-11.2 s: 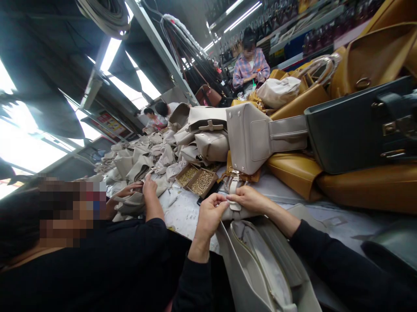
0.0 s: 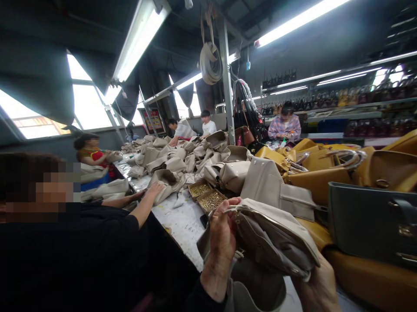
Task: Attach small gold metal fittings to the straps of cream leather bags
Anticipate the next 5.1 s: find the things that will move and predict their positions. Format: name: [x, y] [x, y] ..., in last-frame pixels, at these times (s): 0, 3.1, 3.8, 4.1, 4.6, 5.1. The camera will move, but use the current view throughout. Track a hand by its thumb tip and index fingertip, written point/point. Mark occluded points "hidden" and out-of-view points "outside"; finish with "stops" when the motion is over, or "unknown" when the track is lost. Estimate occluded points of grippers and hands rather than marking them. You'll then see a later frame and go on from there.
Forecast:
cream leather bag with buckled strap: [244, 282] hidden [236, 270] stops
cream zippered inner pouch: [274, 236] hidden [255, 284] stops
right hand: [303, 235]/[295, 226] [216, 189]/[216, 190] [249, 233]/[251, 237] stops

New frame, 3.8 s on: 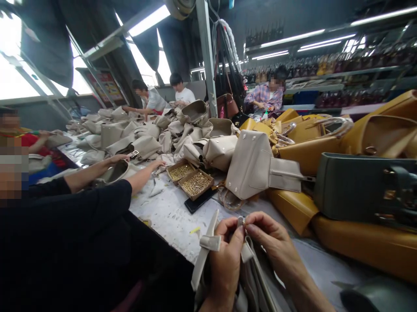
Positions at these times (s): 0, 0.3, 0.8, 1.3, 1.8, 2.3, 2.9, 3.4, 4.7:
cream leather bag with buckled strap: [238, 282] [239, 278] [237, 278] [239, 279] [240, 278] [242, 280] [252, 283] [255, 290] [251, 288]
cream zippered inner pouch: [255, 279] [256, 277] [256, 277] [256, 278] [257, 280] [257, 281] [266, 285] [269, 291] [256, 279]
small gold metal fitting: [242, 221] [242, 220] [242, 220] [242, 222] [243, 223] [245, 226] [252, 229] hidden hidden
left hand: [241, 226]/[240, 223] [240, 225]/[239, 222] [241, 227]/[240, 223] [242, 228]/[240, 224] [241, 228]/[239, 225] [242, 230]/[244, 231] [246, 233]/[251, 234] [249, 236]/[254, 237] [248, 229]/[254, 226]
right hand: [247, 226]/[247, 226] [246, 223]/[245, 224] [247, 225]/[246, 225] [247, 226]/[247, 227] [248, 226]/[246, 227] [249, 227]/[248, 229] [255, 229]/[250, 228] [258, 230]/[255, 231] [265, 253]/[258, 259]

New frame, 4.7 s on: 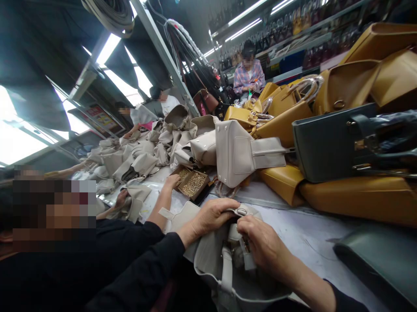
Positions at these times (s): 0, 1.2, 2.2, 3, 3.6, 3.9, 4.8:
cream leather bag with buckled strap: [231, 264] [250, 277] [250, 270] [253, 274] [251, 267] stops
cream zippered inner pouch: [242, 256] [255, 254] [254, 248] [261, 260] [261, 263] [259, 261] [259, 259]
left hand: [235, 214]/[242, 210] [238, 209]/[243, 208] [246, 209]/[252, 201] [246, 201]/[246, 202] [246, 204]/[246, 204] stops
right hand: [246, 232]/[238, 239] [252, 225]/[253, 230] [253, 220]/[254, 224] [252, 212]/[251, 217] [254, 213]/[250, 214] stops

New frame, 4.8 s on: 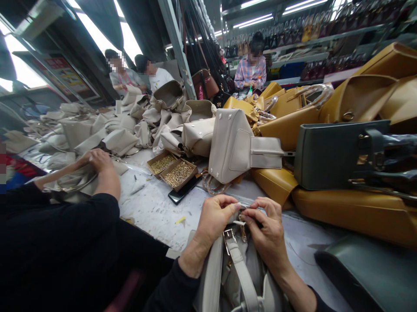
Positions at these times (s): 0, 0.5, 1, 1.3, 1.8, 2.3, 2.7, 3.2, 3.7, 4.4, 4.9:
cream leather bag with buckled strap: [237, 273] [241, 273] [245, 271] [246, 272] [247, 273] [246, 275] [246, 276] [247, 277] stops
cream zippered inner pouch: [249, 267] [252, 265] [255, 264] [257, 265] [257, 265] [255, 262] [255, 264] [254, 263] [252, 263] [254, 265] [255, 265]

